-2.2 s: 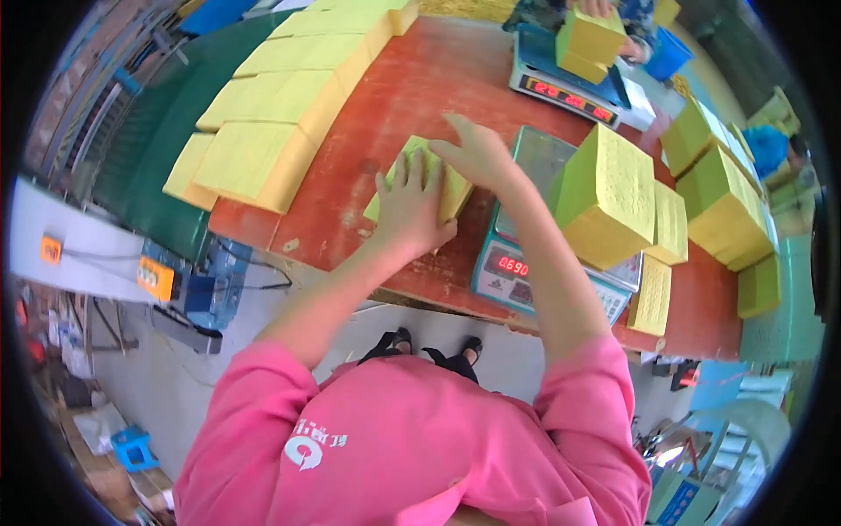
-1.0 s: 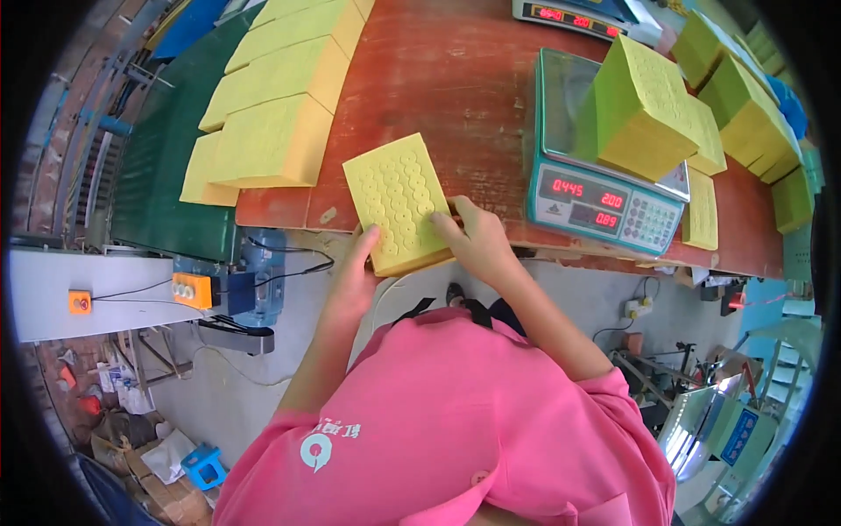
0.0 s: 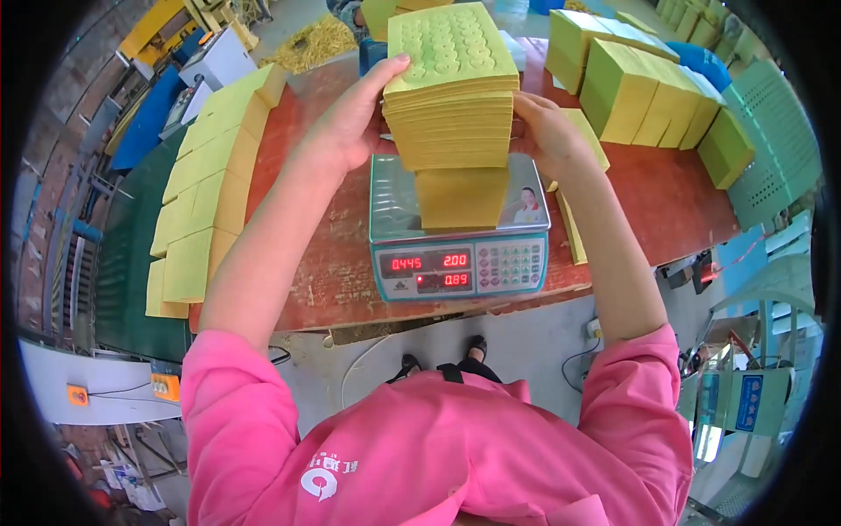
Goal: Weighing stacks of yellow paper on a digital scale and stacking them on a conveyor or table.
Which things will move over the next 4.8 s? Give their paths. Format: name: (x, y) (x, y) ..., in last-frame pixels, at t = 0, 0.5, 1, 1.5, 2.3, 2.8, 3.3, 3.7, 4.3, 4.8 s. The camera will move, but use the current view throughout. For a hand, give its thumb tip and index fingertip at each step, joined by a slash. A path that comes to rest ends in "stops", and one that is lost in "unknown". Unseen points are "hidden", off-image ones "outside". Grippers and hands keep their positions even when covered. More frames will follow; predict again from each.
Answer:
yellow paper stack: (451, 85) (461, 100) (457, 104) (461, 96) (469, 106) stops
thin bunch of yellow paper sheets: hidden hidden hidden hidden hidden hidden hidden (589, 215) (595, 217) (614, 255)
left hand: (404, 57)/(417, 77) (423, 71)/(427, 92) (392, 86)/(412, 97) (415, 111)/(434, 104) (318, 267)/(330, 261) (313, 250)/(325, 245) (510, 257)/(517, 255) (594, 260)/(599, 234) (589, 255)/(587, 251) (589, 274)/(577, 262)
right hand: (503, 93)/(486, 98) (507, 108)/(491, 114) (511, 120)/(495, 118) (506, 95)/(483, 99) (586, 251)/(572, 240) (573, 247)/(559, 237) (560, 267)/(547, 261) (617, 291)/(607, 286) (629, 284)/(618, 283) (629, 285)/(625, 281)

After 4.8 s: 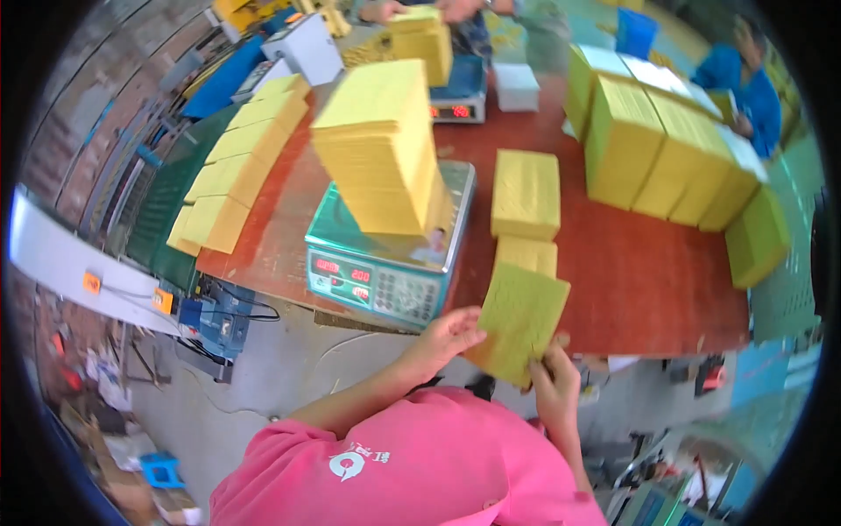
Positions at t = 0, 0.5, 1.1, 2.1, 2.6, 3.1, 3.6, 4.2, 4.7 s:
yellow paper stack: (372, 131) (372, 131) (372, 131) (372, 131) (372, 131) (372, 131) (372, 131) (372, 131) (360, 163)
yellow paper stack: (398, 204) (398, 204) (398, 204) (398, 204) (398, 204) (398, 204) (398, 204) (398, 204) (385, 233)
thin bunch of yellow paper sheets: (518, 323) (375, 54) (379, 90) hidden hidden (370, 93) (370, 93) (373, 106) (375, 117)
left hand: (480, 333)/(479, 317) (324, 58)/(325, 85) (347, 87)/(338, 104) (256, 247)/(263, 268) (263, 241)/(274, 257) (307, 73)/(345, 94) (314, 76)/(354, 91) (269, 73)/(297, 87) (353, 96)/(368, 117)
right hand: (532, 362)/(529, 356) (423, 78)/(434, 57) (408, 95)/(423, 75) (481, 212)/(472, 198) (474, 215)/(463, 202) (449, 76)/(450, 83) (450, 82)/(459, 78) (475, 103)/(467, 102) (439, 128)/(430, 142)

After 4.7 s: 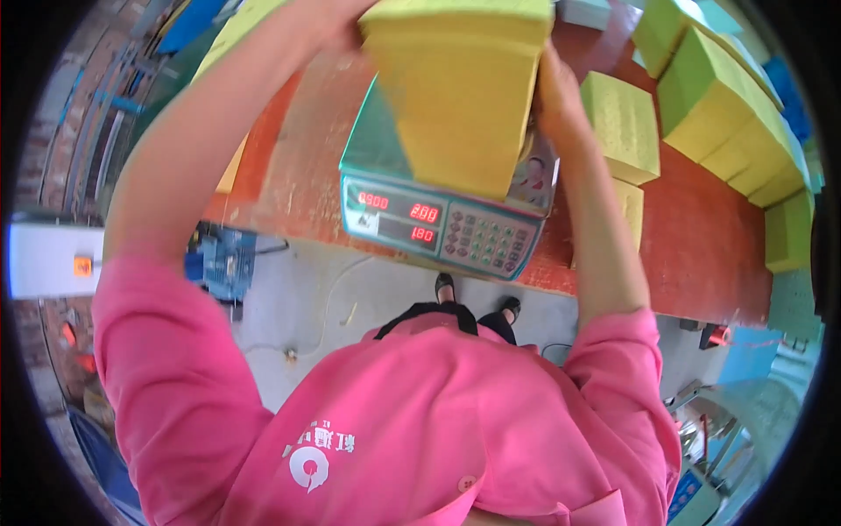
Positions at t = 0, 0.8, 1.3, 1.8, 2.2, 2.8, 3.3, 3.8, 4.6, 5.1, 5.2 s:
yellow paper stack: (457, 63) (526, 131) (749, 207) (785, 218) (798, 229) (794, 225) stops
yellow paper stack: (464, 158) (547, 214) (724, 262) (767, 249) (783, 247) hidden hidden hidden (763, 232) stops
thin bunch of yellow paper sheets: (457, 8) (430, 70) (740, 185) (790, 202) (809, 223) hidden hidden hidden hidden hidden hidden
yellow paper stack: (204, 161) (204, 161) (204, 161) (204, 161) (204, 161) (204, 161) (223, 155) (234, 176) (288, 234) (253, 248) (243, 228)
yellow paper stack: (228, 103) (228, 103) (228, 103) (228, 103) (228, 103) (228, 103) (220, 100) (259, 101) (286, 150) stops
left hand: outside/(449, 7) (427, 41)/(462, 65) (758, 200)/(739, 202) (793, 212)/(778, 205) (790, 226)/(776, 199) (313, 144)/(320, 136) (222, 142)/(206, 135) (244, 162)/(223, 150) (301, 231)/(268, 203) (228, 247)/(249, 227) (218, 229)/(246, 205)
right hand: (539, 37)/(515, 49) (563, 237)/(540, 226) (735, 254)/(723, 247) (745, 254)/(751, 255) (751, 261)/(756, 253) (399, 199)/(379, 172) (210, 108)/(211, 86) (244, 119)/(246, 94) (355, 272)/(352, 263) (284, 291)/(287, 256) (268, 300)/(270, 243)

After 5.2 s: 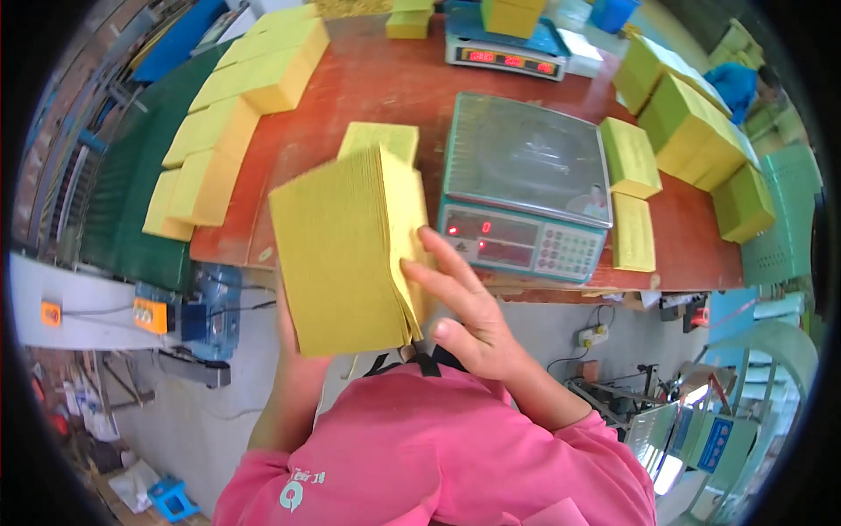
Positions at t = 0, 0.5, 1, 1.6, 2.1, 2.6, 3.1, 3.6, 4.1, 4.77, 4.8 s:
yellow paper stack: (352, 252) (562, 139) (549, 138) (550, 165) stops
yellow paper stack: (381, 142) (381, 142) (381, 164) (329, 213) (309, 271) (359, 258) (588, 78) (571, 88) (563, 88) (570, 86) (570, 86)
left hand: (292, 258)/(328, 231) (505, 135)/(534, 136) (403, 192)/(378, 142) (303, 269)/(273, 227) (287, 293)/(301, 274) (291, 273)/(318, 251) (570, 28)/(558, 48) (565, 39)/(549, 56) (527, 39)/(525, 59) (486, 83)/(485, 80) (466, 88)/(467, 83)
right hand: (428, 328)/(413, 265) (573, 152)/(583, 113) (549, 186)/(555, 133) (352, 185)/(358, 156) (336, 281)/(356, 252) (426, 255)/(416, 247) (617, 93)/(599, 97) (600, 107)/(585, 112) (597, 114)/(580, 118) (617, 125)/(594, 118) (630, 140)/(607, 127)

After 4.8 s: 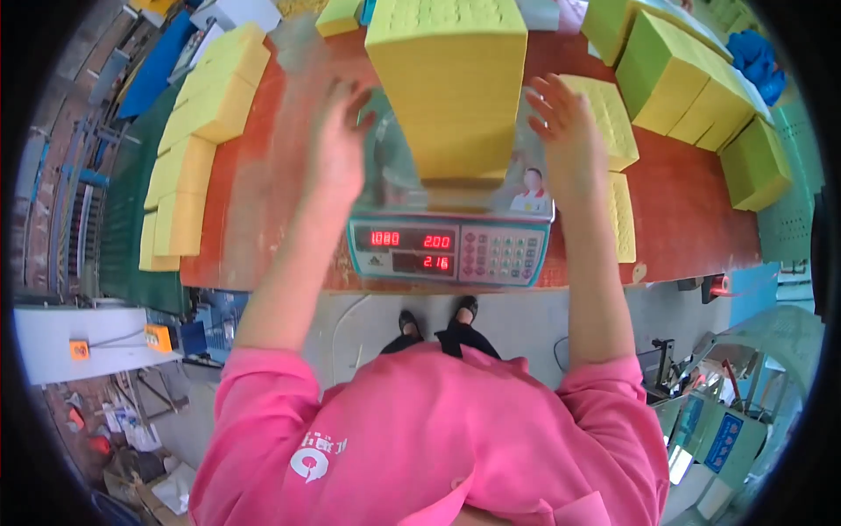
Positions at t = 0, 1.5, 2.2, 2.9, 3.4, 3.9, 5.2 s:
thin bunch of yellow paper sheets: hidden (623, 220) (617, 216) (611, 251) (643, 190) outside (444, 1)
left hand: (340, 90)/(355, 78) (573, 275)/(578, 269) (596, 254)/(600, 240) (591, 299)/(598, 281) (588, 211)/(582, 221) outside (292, 105)/(299, 124)
right hand: (572, 97)/(544, 85) (584, 292)/(574, 278) (640, 305)/(631, 297) (616, 283)/(611, 279) (674, 250)/(672, 253) outside (602, 105)/(590, 91)

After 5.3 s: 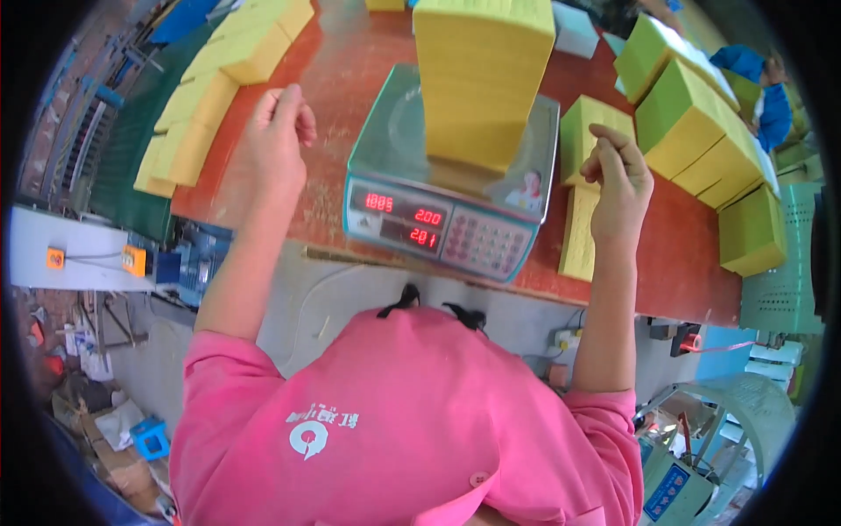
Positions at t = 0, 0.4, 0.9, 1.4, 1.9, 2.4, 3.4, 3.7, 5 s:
yellow paper stack: (470, 138) (470, 138) (467, 141) (467, 205) (503, 219) (663, 267) (729, 244) (723, 239) (723, 239)
yellow paper stack: (482, 55) (482, 55) (473, 53) (504, 117) (513, 148) (695, 220) (760, 226) (747, 215) (747, 215)
thin bunch of yellow paper sheets: (484, 9) (480, 9) (476, 8) (519, 87) (499, 112) (713, 215) (785, 220) hidden hidden
yellow paper stack: (183, 153) (183, 153) (183, 153) (183, 153) (183, 153) (183, 153) (183, 153) (183, 153) (232, 210)
left hand: (297, 86)/(301, 103) (280, 118)/(288, 133) outside (499, 65)/(494, 85) (486, 105)/(481, 114) (707, 213)/(690, 215) (761, 219)/(733, 198) (588, 125)/(572, 129) (226, 220)/(214, 186)
right hand: (602, 142)/(592, 129) (576, 148)/(562, 140) (541, 48)/(522, 50) (589, 182)/(568, 173) (546, 239)/(526, 230) (690, 253)/(677, 245) (709, 276)/(711, 268) (690, 191)/(683, 178) (253, 257)/(255, 241)

